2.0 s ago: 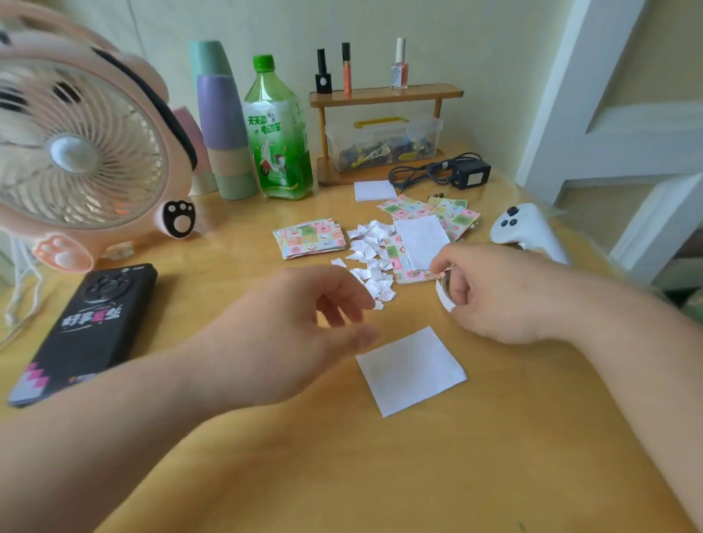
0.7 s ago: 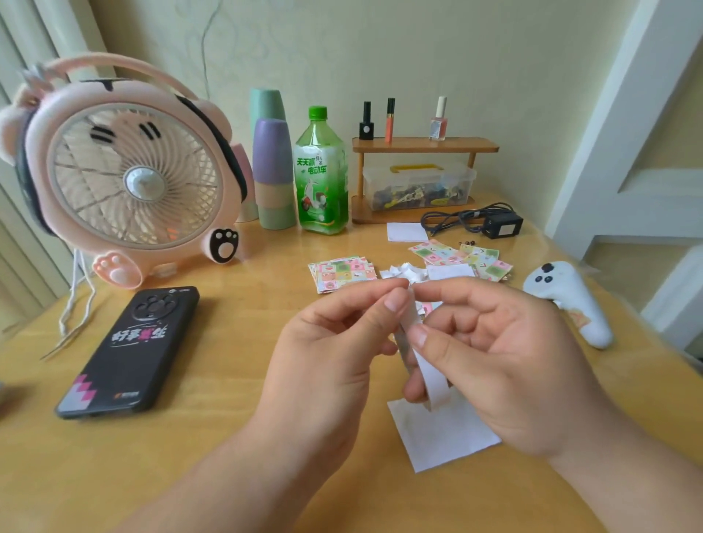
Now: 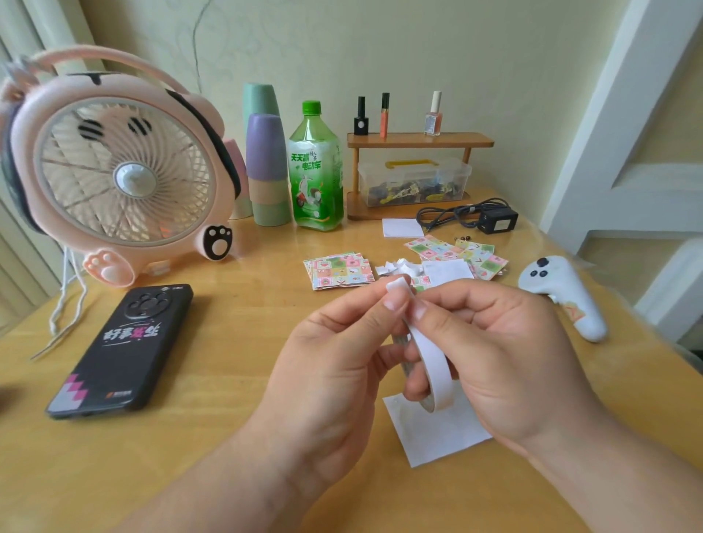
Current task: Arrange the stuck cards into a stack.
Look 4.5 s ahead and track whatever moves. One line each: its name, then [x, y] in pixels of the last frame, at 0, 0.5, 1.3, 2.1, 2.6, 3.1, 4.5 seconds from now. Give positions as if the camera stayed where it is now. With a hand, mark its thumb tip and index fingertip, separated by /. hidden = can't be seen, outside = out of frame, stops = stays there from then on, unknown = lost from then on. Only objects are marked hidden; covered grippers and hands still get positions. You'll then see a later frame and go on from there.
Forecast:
roll of white double-sided tape: [428, 360] [420, 367] [432, 398] [474, 380] [498, 370] stops
small piece of white tape: [397, 286] [395, 281] hidden [380, 310] [402, 338] [411, 338] hidden
left hand: [412, 299]/[429, 303] [401, 296]/[411, 305] [424, 313]/[410, 305] [395, 320]/[391, 317] [417, 374]/[419, 340] [413, 364]/[434, 336] [399, 378]/[436, 320]
right hand: [413, 308]/[402, 322] [398, 308]/[396, 324] [401, 333]/[418, 359] [472, 332]/[468, 251] [452, 311]/[465, 310] [409, 319]/[422, 354] [415, 319]/[420, 343]

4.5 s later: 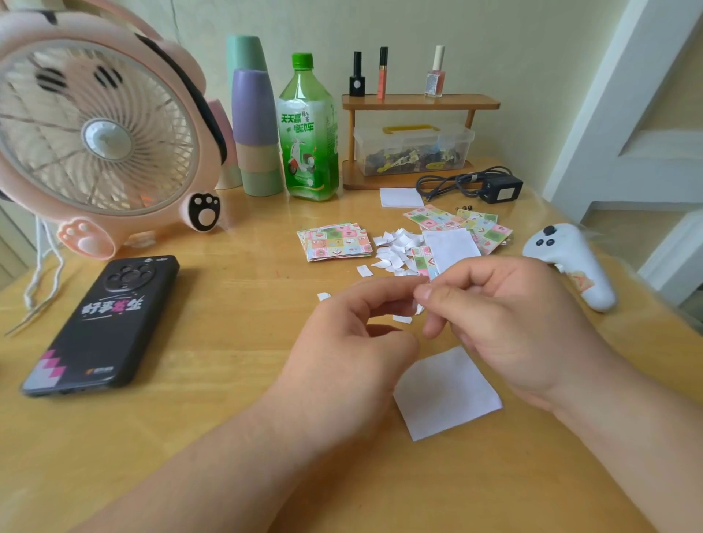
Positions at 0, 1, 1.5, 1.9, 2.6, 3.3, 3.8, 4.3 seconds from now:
blue cartoon card with white back: [446, 392] [446, 392] [435, 399] [457, 401] [482, 367] [441, 318] [467, 322] [510, 322]
left hand: [401, 350]/[440, 288] [349, 313]/[379, 269] [342, 302]/[365, 264] [379, 326]/[393, 289] [425, 359]/[410, 273] [390, 310]/[369, 255] [400, 316]/[381, 253] [399, 326]/[418, 259]
right hand: [418, 287]/[424, 312] [428, 295]/[429, 301] [426, 371]/[411, 335] [433, 395]/[430, 351] [437, 361]/[450, 345] [413, 300]/[429, 323] [427, 335]/[406, 321] [443, 325]/[402, 304]

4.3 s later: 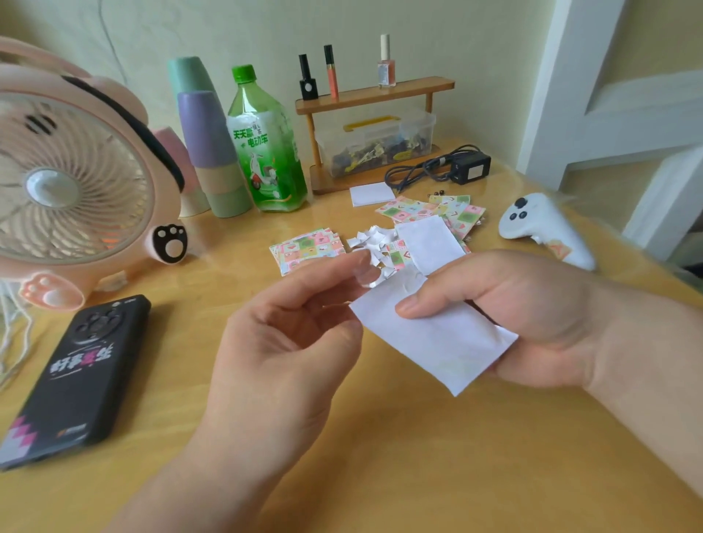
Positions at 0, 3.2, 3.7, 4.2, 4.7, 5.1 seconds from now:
blue cartoon card with white back: [433, 330] [439, 328] [431, 301] [406, 313] [413, 304] [423, 309]
left hand: [364, 335]/[371, 262] [393, 330]/[393, 301] [393, 322]/[390, 319] [387, 312]/[375, 305] [382, 335]/[331, 239] [349, 316]/[300, 211]
right hand: [409, 325]/[373, 307] [396, 324]/[389, 331] [413, 230]/[400, 297] [394, 315]/[379, 302] [396, 306]/[405, 312] [411, 297]/[404, 307]

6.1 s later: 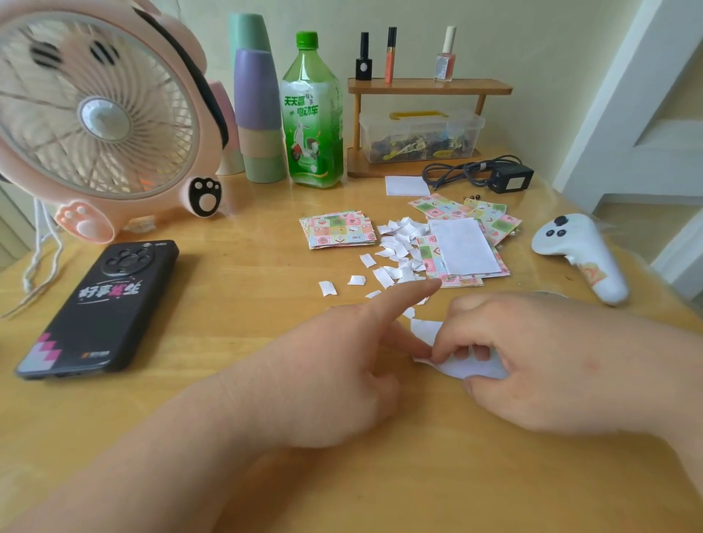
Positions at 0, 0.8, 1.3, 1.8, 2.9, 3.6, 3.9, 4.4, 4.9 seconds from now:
blue cartoon card with white back: [458, 349] [451, 351] [454, 353] [465, 360] [474, 262] [414, 328] [412, 338] [422, 318] [418, 303]
left hand: [393, 382]/[453, 271] [383, 315]/[369, 235] [399, 308]/[337, 209] [383, 315]/[366, 226] [365, 240]/[331, 235] [397, 257]/[400, 236] [396, 273]/[411, 251] [404, 309]/[439, 253] [411, 303]/[424, 220]
right hand: [450, 368]/[417, 353] [454, 364]/[423, 361] [433, 341]/[439, 313] [448, 352]/[470, 340] [469, 245]/[471, 259] [413, 316]/[435, 323] [417, 323]/[423, 329] [416, 313]/[426, 304] [415, 310]/[401, 293]

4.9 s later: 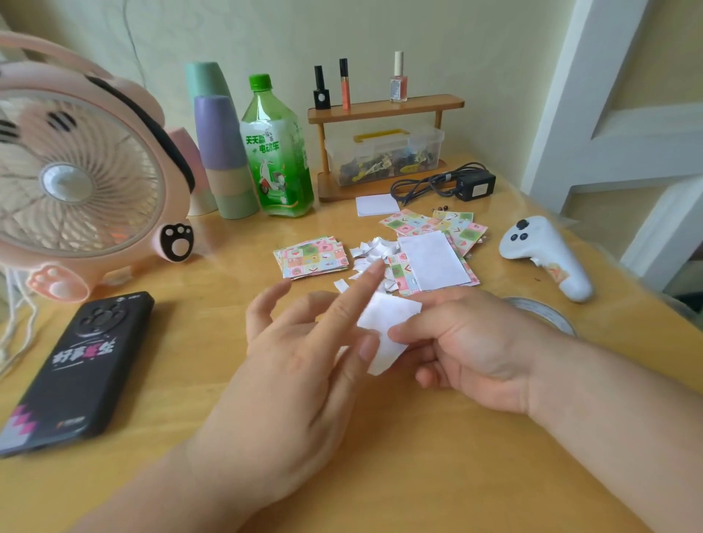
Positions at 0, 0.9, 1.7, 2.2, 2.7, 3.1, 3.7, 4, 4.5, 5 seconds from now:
blue cartoon card with white back: [382, 330] [364, 364] [347, 364] [352, 365] [362, 355] [317, 338] [292, 325] [299, 326] [300, 314] [280, 296]
pink patchwork patterned card: [313, 256] [313, 256] [313, 256] [313, 256] [313, 256] [313, 256] [313, 256] [311, 256] [313, 256] [307, 227]
left hand: [368, 335]/[372, 252] [367, 358]/[340, 250] [364, 372]/[327, 275] [350, 372]/[337, 293] [328, 350]/[337, 318] [289, 330]/[289, 333] [262, 318]/[272, 311] [275, 307]/[283, 316] [287, 324]/[261, 301] [272, 306]/[258, 308]
right hand: [385, 334]/[371, 318] [363, 366]/[350, 330] [362, 354]/[350, 306] [370, 352]/[365, 311] [383, 339]/[376, 305] [381, 291]/[386, 284] [303, 270]/[306, 245] [306, 269]/[310, 241] [313, 246]/[306, 237] [312, 215]/[315, 218]

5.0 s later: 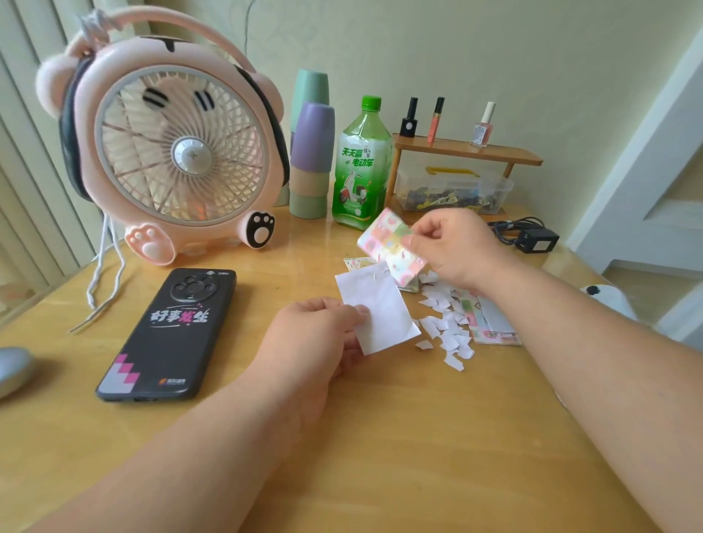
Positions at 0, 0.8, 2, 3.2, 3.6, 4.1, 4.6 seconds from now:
blue cartoon card with white back: [377, 308] [416, 353] [430, 376] [449, 395] [451, 405] [450, 413] [477, 414]
pink patchwork patterned card: [393, 246] [457, 357] [466, 370] [480, 386] [483, 389] [482, 390] [490, 380]
left hand: [367, 315]/[354, 314] [411, 341]/[396, 358] [431, 344]/[430, 357] [447, 366]/[453, 331] [447, 372]/[454, 339] [437, 368]/[453, 351] [428, 360]/[439, 360]
right hand: [404, 236]/[406, 241] [469, 356]/[473, 349] [469, 342]/[447, 353] [477, 366]/[440, 352] [471, 382]/[441, 355] [478, 378]/[446, 361] [485, 343]/[442, 342]

